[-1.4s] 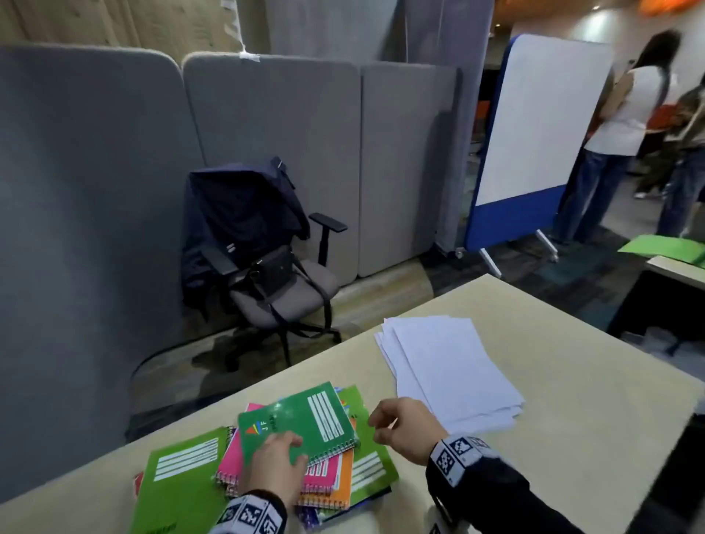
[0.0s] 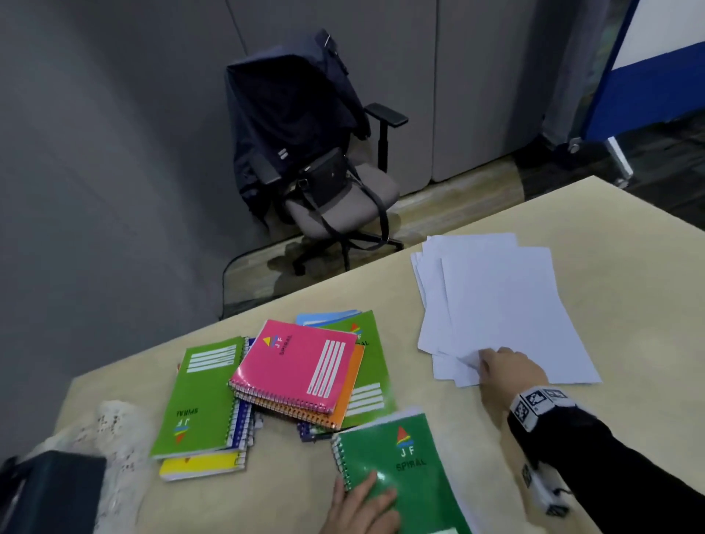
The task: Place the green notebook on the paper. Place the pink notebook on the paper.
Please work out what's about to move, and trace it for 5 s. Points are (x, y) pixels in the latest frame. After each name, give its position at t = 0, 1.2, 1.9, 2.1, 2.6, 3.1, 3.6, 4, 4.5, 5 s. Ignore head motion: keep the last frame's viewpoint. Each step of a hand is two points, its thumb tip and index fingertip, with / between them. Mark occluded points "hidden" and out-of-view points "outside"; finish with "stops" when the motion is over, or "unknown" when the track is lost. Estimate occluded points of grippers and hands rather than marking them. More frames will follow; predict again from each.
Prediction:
dark green spiral notebook: (399, 484) (428, 475) outside outside outside outside outside outside outside outside
pink spiral notebook: (297, 363) (297, 363) (297, 363) (297, 363) (297, 363) (297, 363) (297, 363) (299, 358) (291, 406) outside
white paper sheet: (518, 314) (494, 419) outside outside outside outside outside outside outside outside
left hand: outside/(383, 524) outside/(407, 510) outside outside outside outside outside outside outside outside
right hand: (488, 372)/(484, 363) (456, 433)/(467, 444) outside outside outside outside (311, 455)/(313, 433) (327, 434)/(317, 399) (297, 467)/(313, 448) outside

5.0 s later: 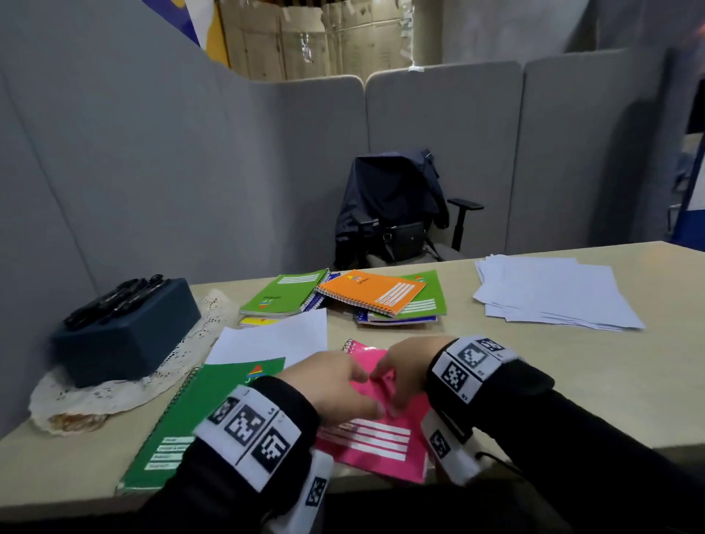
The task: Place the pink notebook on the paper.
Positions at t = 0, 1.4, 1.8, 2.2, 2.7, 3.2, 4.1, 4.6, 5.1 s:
pink spiral notebook: (377, 416) (401, 352) (404, 385) (403, 399) (403, 405) (394, 421) (323, 422) (336, 412) (394, 383)
white paper sheet: (567, 292) (567, 292) (515, 317) (526, 322) (540, 329) (528, 335) (417, 384) (420, 377) (431, 398)
stack of white paper: (551, 292) (551, 292) (498, 316) (511, 342) stops
left hand: (383, 408)/(369, 373) (404, 393)/(382, 402) (395, 389)/(382, 402) (403, 379)/(371, 403) (376, 366)/(383, 399) (366, 352)/(354, 390) (312, 362)/(330, 393) (334, 350)/(361, 396) (358, 409)/(367, 388)

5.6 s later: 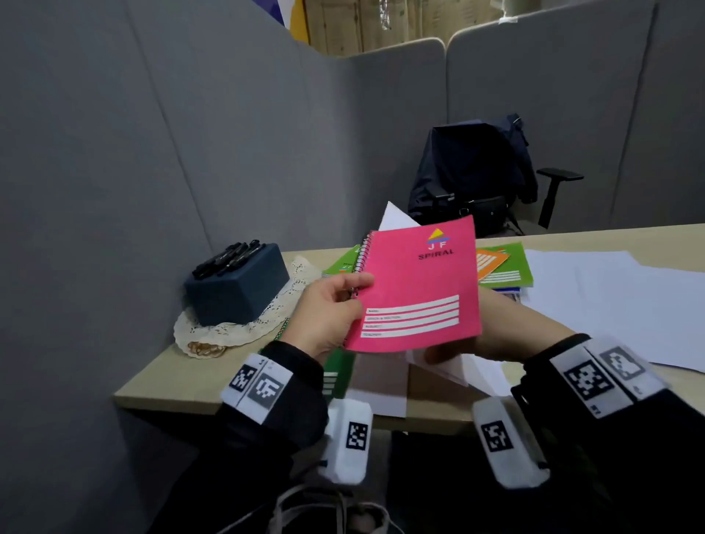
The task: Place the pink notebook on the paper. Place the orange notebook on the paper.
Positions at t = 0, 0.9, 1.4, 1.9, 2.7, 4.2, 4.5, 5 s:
pink spiral notebook: (416, 286) (316, 355) stops
orange spiral notebook: (487, 262) (487, 262) (487, 262) (437, 252) (471, 359) (483, 372) (460, 378) (409, 351)
white paper sheet: (441, 319) (340, 309) (375, 306) stops
white paper sheet: hidden hidden hidden hidden (679, 318) (629, 319) (525, 292) (513, 344)
left hand: (359, 312)/(374, 282) (304, 370)/(302, 372) (371, 291)/(362, 306) (409, 299)/(400, 317) (433, 353)/(437, 348) (435, 334)/(444, 338) (414, 331)/(418, 347) (414, 333)/(415, 356)
right hand: (424, 360)/(407, 320) (352, 357)/(353, 359) (467, 265)/(462, 263) (466, 279)/(466, 276) (450, 383)/(451, 359) (616, 273)/(617, 259) (483, 301)/(477, 269) (443, 402)/(437, 370)

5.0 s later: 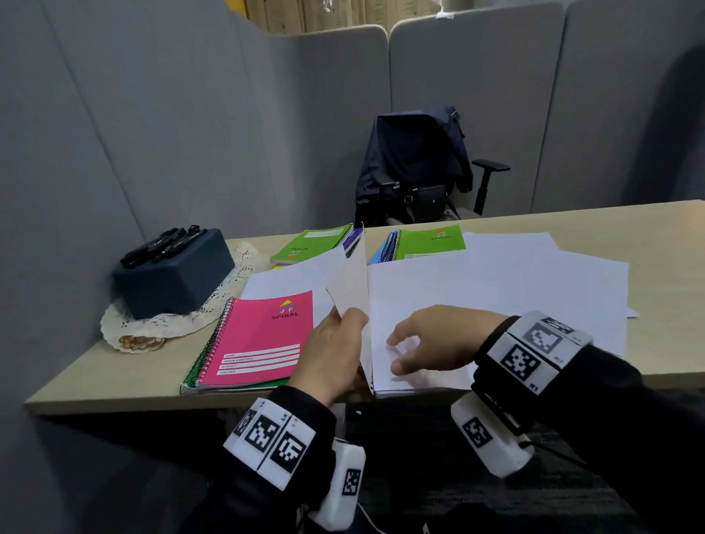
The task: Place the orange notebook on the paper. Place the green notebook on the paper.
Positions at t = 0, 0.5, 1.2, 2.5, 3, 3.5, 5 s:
orange spiral notebook: (358, 319) (382, 304) (424, 311) (265, 333) (269, 339) stops
light green spiral notebook: (430, 242) (430, 242) (430, 242) (430, 242) (425, 241) (421, 241) (429, 322)
white paper sheet: (452, 308) (455, 306) (457, 317) (312, 301) (322, 290) stops
left hand: (363, 304)/(365, 327) (385, 362)/(390, 337) (391, 335)/(395, 322) (248, 329)/(256, 318) (308, 326)/(294, 344) (310, 329)/(275, 344) (435, 358)/(430, 346)
right hand: (392, 369)/(386, 341) (422, 382)/(389, 347) (450, 365)/(439, 331) (417, 261)/(423, 249) unknown

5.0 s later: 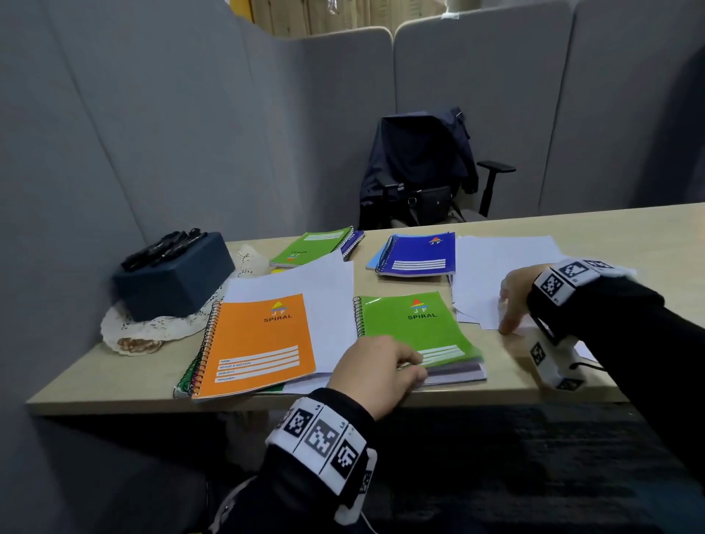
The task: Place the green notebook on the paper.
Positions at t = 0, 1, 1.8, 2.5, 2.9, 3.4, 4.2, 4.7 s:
light green spiral notebook: (416, 330) (404, 339) (362, 322) (420, 306) (429, 302) (332, 276) (252, 336) (247, 332)
white paper sheet: (551, 292) (507, 215) (437, 305) (451, 323) (454, 322) (361, 305) (299, 298) (302, 299)
left hand: (426, 366)/(422, 353) (350, 313)/(356, 313) (371, 349)/(373, 332) (380, 339)/(393, 331) (394, 335)/(405, 315) (291, 318)/(303, 282) (207, 356)/(218, 331) (269, 317)/(264, 313)
right hand: (496, 337)/(510, 308) (525, 218)/(502, 203) (412, 385)/(392, 353) (452, 340)/(434, 337) (458, 346)/(447, 346) (361, 305)/(355, 309) (278, 380)/(269, 341) (303, 321)/(303, 294)

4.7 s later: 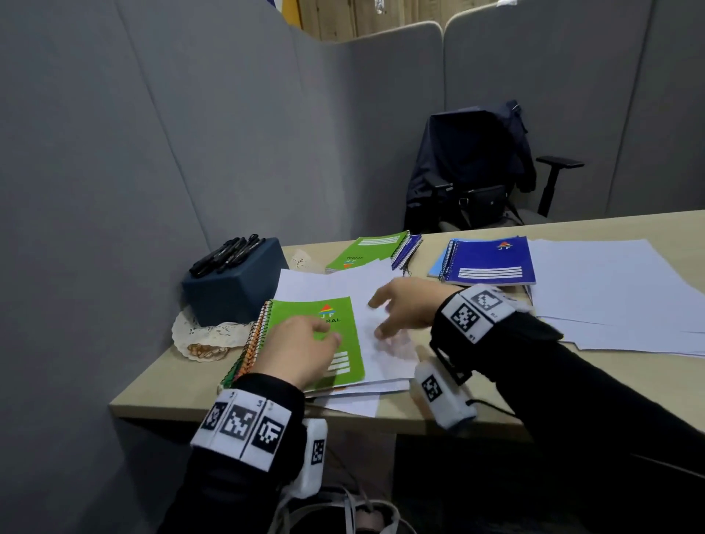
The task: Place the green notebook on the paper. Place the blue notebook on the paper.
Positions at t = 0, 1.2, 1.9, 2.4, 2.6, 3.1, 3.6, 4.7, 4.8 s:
dark blue spiral notebook: (489, 261) (484, 256) (470, 329) (492, 357) (492, 358) (490, 366) (493, 365) (440, 327) (462, 339)
white paper sheet: (611, 286) (611, 286) (611, 286) (611, 286) (611, 286) (616, 285) (620, 293) (522, 342) (532, 343)
left hand: (338, 330)/(331, 325) (417, 300)/(397, 315) (481, 345)/(463, 310) (527, 419)/(499, 373) (524, 409)/(499, 373) (466, 339)/(472, 352) (444, 316)/(453, 311) (478, 375)/(456, 358) (472, 363)/(457, 366)
right hand: (373, 335)/(369, 305) (512, 265)/(510, 266) (524, 347)/(509, 345) (551, 374)/(536, 342) (584, 327)/(603, 306) (563, 345)/(606, 329) (632, 269)/(638, 286) (490, 414)/(455, 375) (491, 407)/(458, 378)

